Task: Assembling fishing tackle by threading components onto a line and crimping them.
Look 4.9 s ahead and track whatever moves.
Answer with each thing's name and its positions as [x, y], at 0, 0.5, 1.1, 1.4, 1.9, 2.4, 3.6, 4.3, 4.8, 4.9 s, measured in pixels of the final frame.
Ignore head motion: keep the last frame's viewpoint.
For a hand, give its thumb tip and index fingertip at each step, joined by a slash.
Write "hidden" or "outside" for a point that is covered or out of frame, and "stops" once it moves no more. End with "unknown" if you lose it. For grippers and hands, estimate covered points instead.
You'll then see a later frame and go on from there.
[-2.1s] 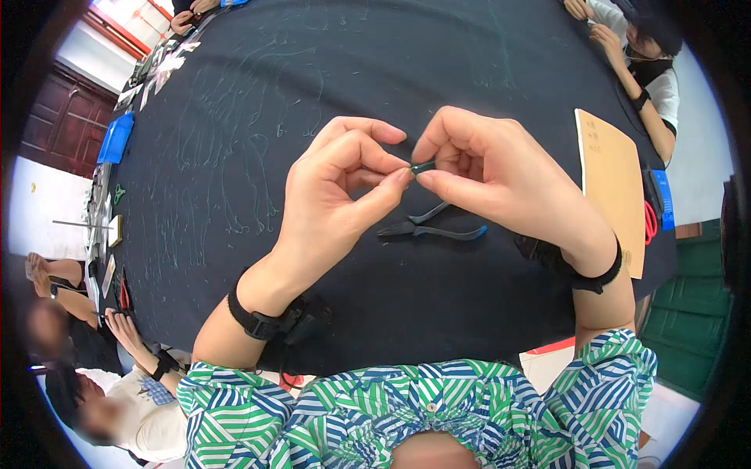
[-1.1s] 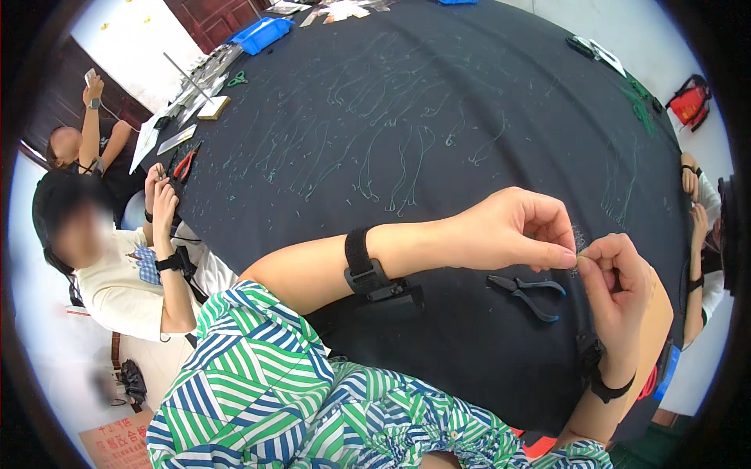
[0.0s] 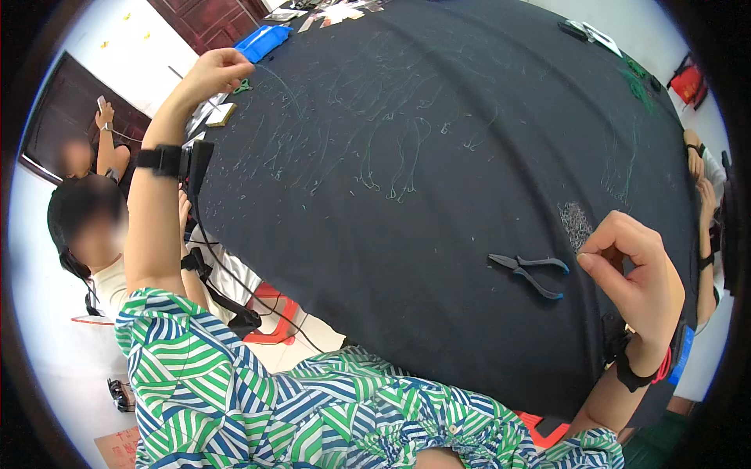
green fishing line with hook rig: [279, 84] [242, 149] hidden hidden hidden hidden hidden hidden hidden hidden
green fishing line: hidden hidden hidden hidden [631, 187] [630, 198] [575, 244] [505, 259] [494, 268] [494, 270]
left hand: [249, 71]/[243, 76] [227, 153]/[225, 159] [224, 157]/[211, 170] [362, 221]/[378, 199] [498, 387]/[525, 363] [501, 366]/[526, 342] [562, 230]/[566, 242] [545, 232]/[539, 237] [542, 240]/[534, 242] [543, 238]/[536, 242]
right hand: [590, 260]/[595, 258] [589, 261]/[594, 258] [624, 232]/[628, 232] [648, 232]/[649, 228] [629, 213]/[632, 210] [635, 223]/[638, 223] [590, 243]/[594, 242] [608, 237]/[609, 234] [606, 260]/[609, 258] [603, 258]/[606, 256]

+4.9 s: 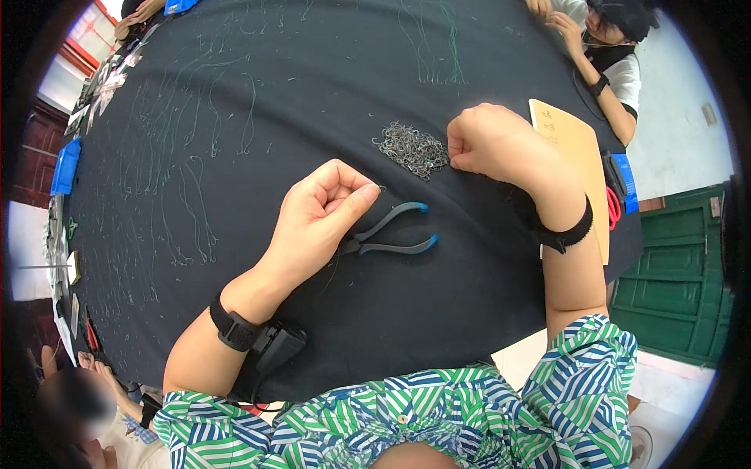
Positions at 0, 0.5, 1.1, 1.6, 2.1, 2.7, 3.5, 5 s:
green fishing line: [339, 258] [335, 258] [336, 264] [335, 265] [335, 262] [333, 262] [364, 178] [365, 180]
small metal fishing hook: [449, 162] [431, 151] [423, 148] [417, 146] [374, 171] [368, 168] [365, 172] hidden
left hand: [370, 190]/[366, 197] [366, 178]/[366, 186] [366, 176]/[367, 184] [365, 177]/[366, 185] [357, 172]/[360, 180] [358, 171]/[359, 177] [354, 172]/[361, 181] [358, 179]/[360, 190]
right hand: [463, 154]/[465, 151] [445, 142]/[447, 136] [438, 149]/[444, 142] [429, 142]/[437, 135] [395, 173]/[401, 165] [393, 169]/[399, 160] [385, 174]/[387, 167] [390, 178]/[387, 159]

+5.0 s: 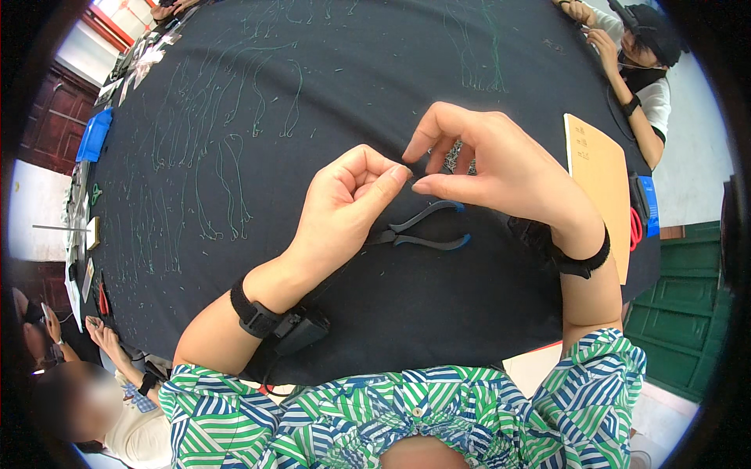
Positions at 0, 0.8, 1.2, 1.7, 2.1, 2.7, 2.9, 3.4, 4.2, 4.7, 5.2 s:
green fishing line: [406, 171] [399, 160] [395, 157] [400, 160] [398, 160] [400, 163] [400, 163] [401, 163] [391, 151] [437, 126] [437, 115]
small metal fishing hook: hidden [401, 157] [398, 155] [402, 158] [399, 157] [402, 161] [402, 161] [400, 160] [392, 149] [352, 128] [361, 138]
left hand: [400, 169]/[400, 181] [389, 160]/[391, 170] [387, 156]/[388, 169] [391, 160]/[393, 168] [389, 159]/[389, 168] [387, 158]/[392, 171] [386, 159]/[394, 168] [388, 162]/[390, 170] [375, 145]/[382, 155] [334, 128]/[341, 135] [343, 136]/[349, 142]
right hand: [431, 172]/[429, 153] [413, 173]/[405, 155] [416, 159]/[417, 149] [421, 162]/[420, 152] [420, 161]/[416, 150] [421, 161]/[422, 153] [424, 161]/[426, 152] [422, 164]/[424, 153] [390, 186]/[360, 160] [561, 57]/[538, 98] [567, 42]/[524, 21]

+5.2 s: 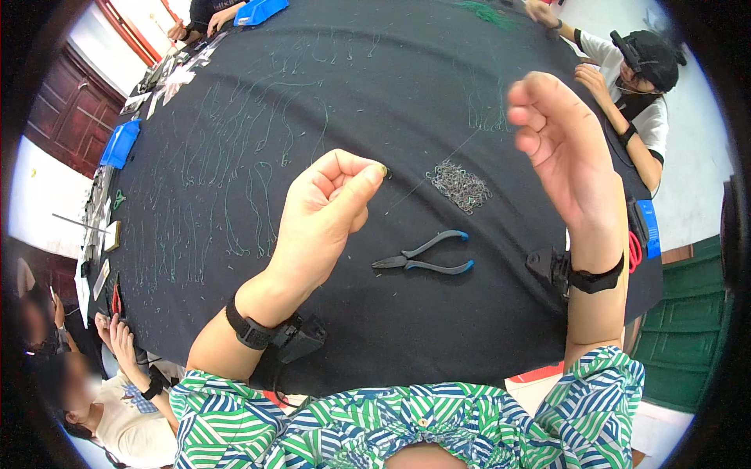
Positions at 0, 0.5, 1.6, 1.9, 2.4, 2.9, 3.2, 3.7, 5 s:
green fishing line: [452, 156] [429, 184] [429, 198] [429, 201] [427, 201] [430, 198] [430, 200] [430, 202] [419, 201]
small metal fishing hook: [388, 174] [415, 196] [428, 201] [428, 203] [421, 204] [427, 202] [429, 203] [428, 203] [419, 199]
left hand: [373, 171]/[378, 177] [403, 196]/[399, 198] [415, 206]/[415, 207] [418, 207]/[416, 207] [413, 206]/[405, 210] [416, 207]/[415, 207] [418, 208]/[418, 208] [418, 208]/[418, 208] [412, 202]/[406, 206]
right hand: [558, 88]/[523, 72] [464, 166]/[461, 158] [452, 196]/[453, 191] [452, 199]/[454, 194] [452, 201]/[457, 192] [452, 196]/[457, 190] [451, 196]/[453, 192] [451, 204]/[452, 197] [439, 206]/[445, 199]

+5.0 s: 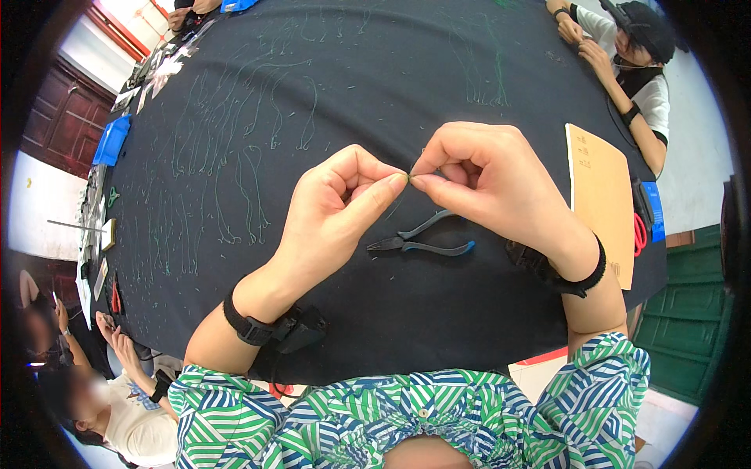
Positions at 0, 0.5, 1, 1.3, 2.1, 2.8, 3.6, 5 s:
green fishing line: [407, 179] [401, 187] [404, 179] [392, 172] [405, 175] [390, 178] [405, 173] [411, 169]
small metal fishing hook: [407, 177] [404, 179] [404, 177] [393, 161] [406, 181] [390, 157] [407, 173] [412, 172]
left hand: [400, 180]/[394, 185] [396, 183]/[391, 186] [396, 179]/[390, 186] [383, 165]/[381, 170] [391, 185]/[378, 188] [381, 164]/[371, 169] [388, 178]/[377, 178] [391, 182]/[384, 176]
right hand: [430, 184]/[436, 177] [428, 172]/[419, 157] [407, 175]/[406, 182] [399, 186]/[403, 190] [417, 165]/[423, 164] [416, 193]/[428, 188] [407, 173]/[412, 180] [425, 162]/[427, 155]

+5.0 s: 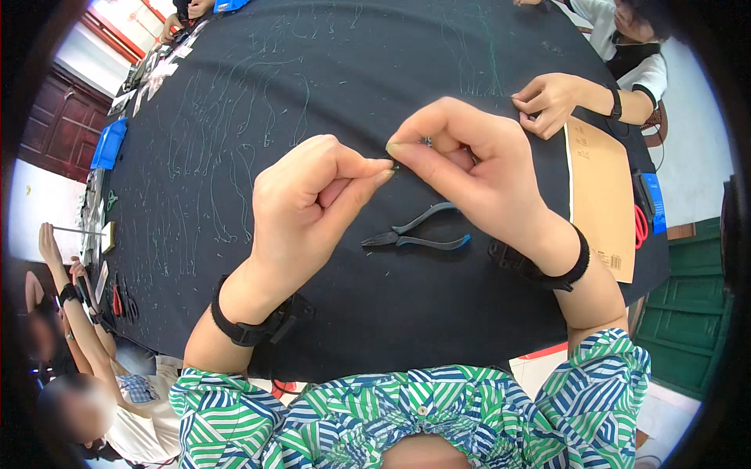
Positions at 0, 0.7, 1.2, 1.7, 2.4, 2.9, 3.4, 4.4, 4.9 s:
green fishing line: [393, 164] [384, 163] [382, 163] [388, 163] [377, 162] [390, 167] [376, 155] [325, 125] [326, 122]
small metal fishing hook: [395, 166] [385, 164] [384, 163] [390, 165] [377, 150] [393, 174] [376, 151] [325, 122] [325, 119]
grey pliers with blue-tipped handles: [398, 236] [398, 236] [398, 236] [398, 236] [398, 236] [398, 236] [398, 236] [397, 235] [406, 172]
left hand: [375, 177]/[366, 172] [371, 174]/[363, 170] [368, 171]/[360, 166] [374, 174]/[364, 172] [365, 162]/[360, 157] [379, 181]/[358, 182] [369, 163]/[366, 159] [311, 124]/[317, 128] [313, 121]/[319, 129]
right hand: [407, 156]/[408, 149] [406, 166]/[406, 154] [386, 166]/[395, 174] [407, 164]/[408, 152] [390, 189]/[398, 188] [401, 149]/[404, 145] [382, 193]/[385, 190] [433, 248]/[438, 227] [439, 197]/[456, 180]

